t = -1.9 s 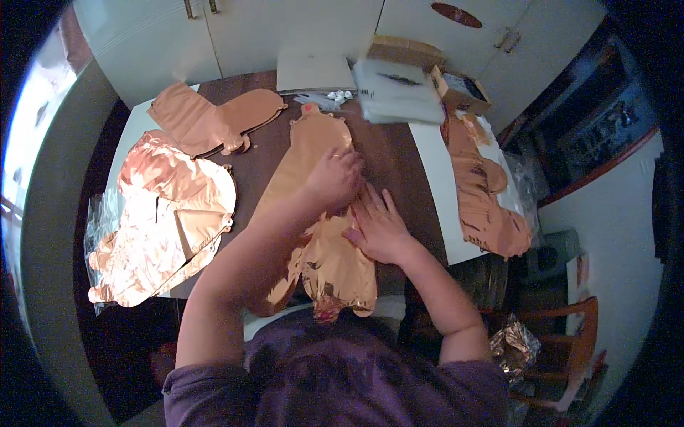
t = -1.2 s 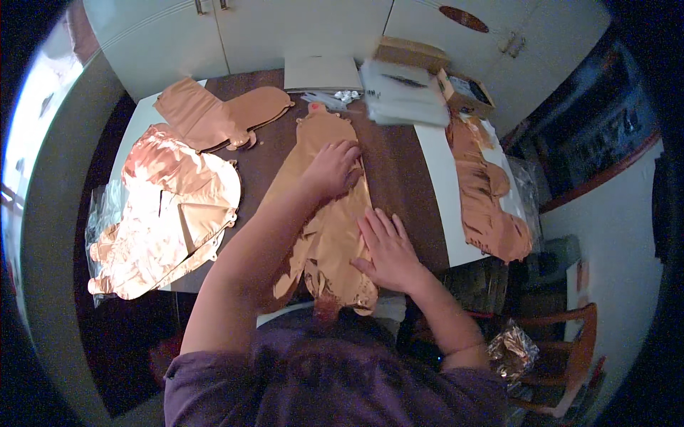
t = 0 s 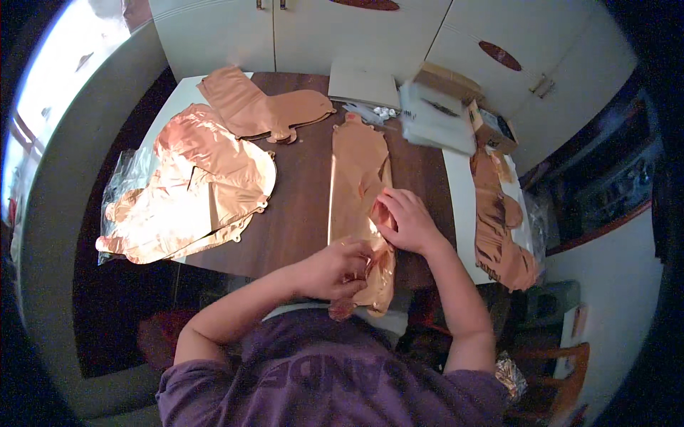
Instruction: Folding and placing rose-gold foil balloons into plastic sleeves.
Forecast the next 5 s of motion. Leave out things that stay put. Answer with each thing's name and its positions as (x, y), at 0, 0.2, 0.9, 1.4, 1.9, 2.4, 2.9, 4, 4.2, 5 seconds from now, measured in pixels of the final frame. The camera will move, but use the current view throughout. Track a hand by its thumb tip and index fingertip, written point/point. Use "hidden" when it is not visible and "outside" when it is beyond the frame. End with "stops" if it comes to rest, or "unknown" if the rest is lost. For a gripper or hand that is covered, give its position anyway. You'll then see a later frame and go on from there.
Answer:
left hand: (364, 284)/(363, 276) (346, 226)/(336, 200) (362, 243)/(350, 200) (369, 229)/(352, 187) (372, 229)/(357, 188) (371, 230)/(357, 187) (370, 233)/(356, 190) (363, 225)/(358, 188) (363, 210)/(362, 174) (361, 205)/(360, 168)
right hand: (380, 226)/(382, 196) (381, 223)/(383, 196) (366, 190)/(368, 176) (341, 139)/(379, 119) (342, 138)/(378, 120) (387, 191)/(398, 169) (381, 210)/(388, 184) (349, 260)/(356, 255) (348, 272)/(350, 257) (326, 279)/(336, 245)

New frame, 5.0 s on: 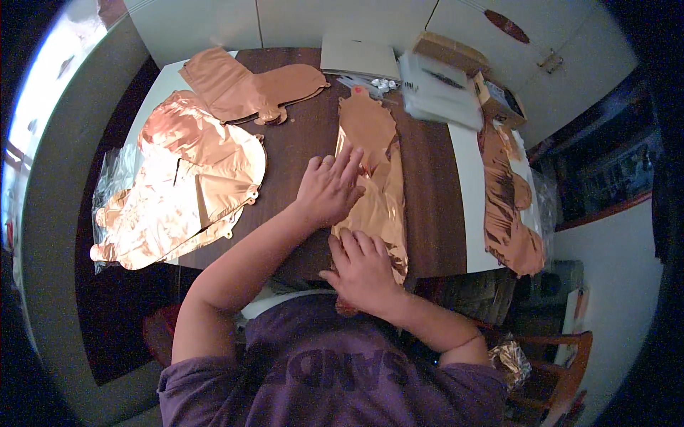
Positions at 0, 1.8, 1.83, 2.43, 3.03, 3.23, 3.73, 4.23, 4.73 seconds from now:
rose-gold foil letter balloon bundle: (370, 194) (365, 200) (366, 199) (362, 200) (368, 198) (365, 198) (364, 192) (370, 180) (371, 181)
left hand: (359, 188)/(357, 148) (364, 219)/(347, 172) (365, 219)/(347, 171) (399, 172)/(398, 146) (378, 167)/(367, 125) (384, 220)/(360, 169) (385, 221)/(358, 173) (383, 221)/(367, 178) (385, 219)/(370, 174)
right hand: (326, 270)/(335, 234) (372, 230)/(386, 190) (371, 231)/(385, 190) (365, 234)/(383, 196) (376, 229)/(388, 193) (395, 196)/(398, 169) (384, 143)/(388, 124) (344, 69)/(351, 55) (342, 78)/(343, 78)

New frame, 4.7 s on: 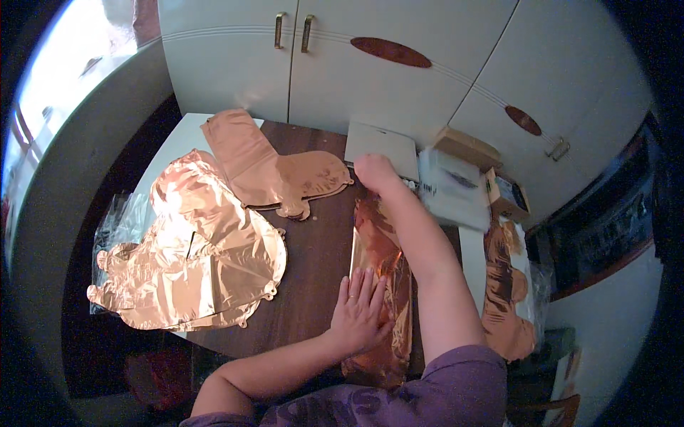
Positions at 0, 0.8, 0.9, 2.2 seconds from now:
rose-gold foil letter balloon bundle: (381, 282) (379, 281) (379, 281) (372, 299)
printed FALL packaging card: (382, 151) (379, 150) (380, 149) (370, 288)
right hand: (359, 167)/(360, 166) (347, 158)/(352, 158) (349, 158)/(353, 158) (405, 347)/(426, 304)

